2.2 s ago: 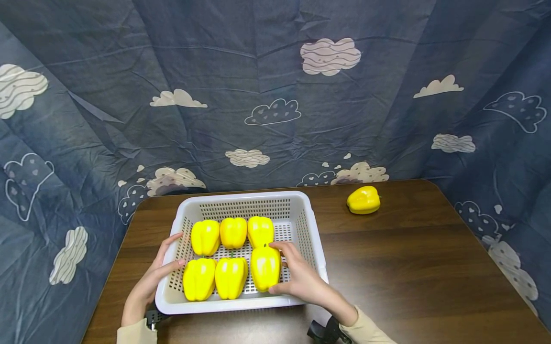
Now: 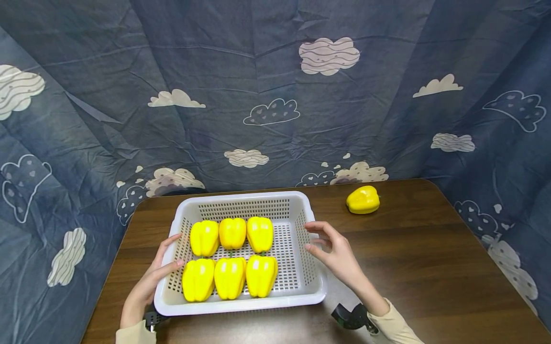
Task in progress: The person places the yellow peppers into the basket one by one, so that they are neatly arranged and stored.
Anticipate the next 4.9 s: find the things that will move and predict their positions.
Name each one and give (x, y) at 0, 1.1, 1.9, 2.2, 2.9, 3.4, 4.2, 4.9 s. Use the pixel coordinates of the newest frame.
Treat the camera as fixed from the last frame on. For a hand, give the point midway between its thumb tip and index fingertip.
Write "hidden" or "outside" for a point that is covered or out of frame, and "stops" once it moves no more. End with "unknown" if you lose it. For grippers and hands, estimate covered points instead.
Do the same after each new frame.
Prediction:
yellow bell pepper: (363, 200) (363, 200) (363, 199) (364, 199) (362, 201) (355, 207) (339, 215) (304, 236)
right hand: (313, 235) (363, 214) (373, 203) (374, 201) (371, 203) (365, 208) (351, 215) (314, 234)

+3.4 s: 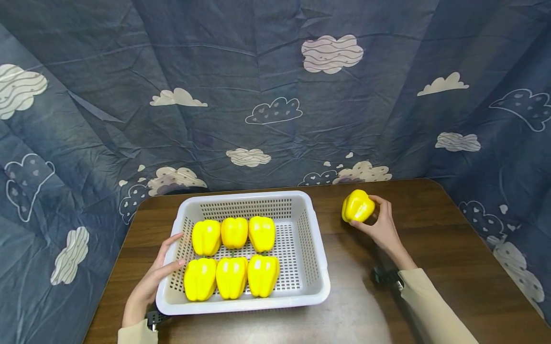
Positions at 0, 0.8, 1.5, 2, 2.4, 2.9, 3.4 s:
yellow bell pepper: (358, 207) (341, 215) (305, 236) (294, 244) (291, 246) (290, 248) (289, 251)
right hand: (368, 208) (354, 215) (316, 234) (304, 242) (301, 245) stops

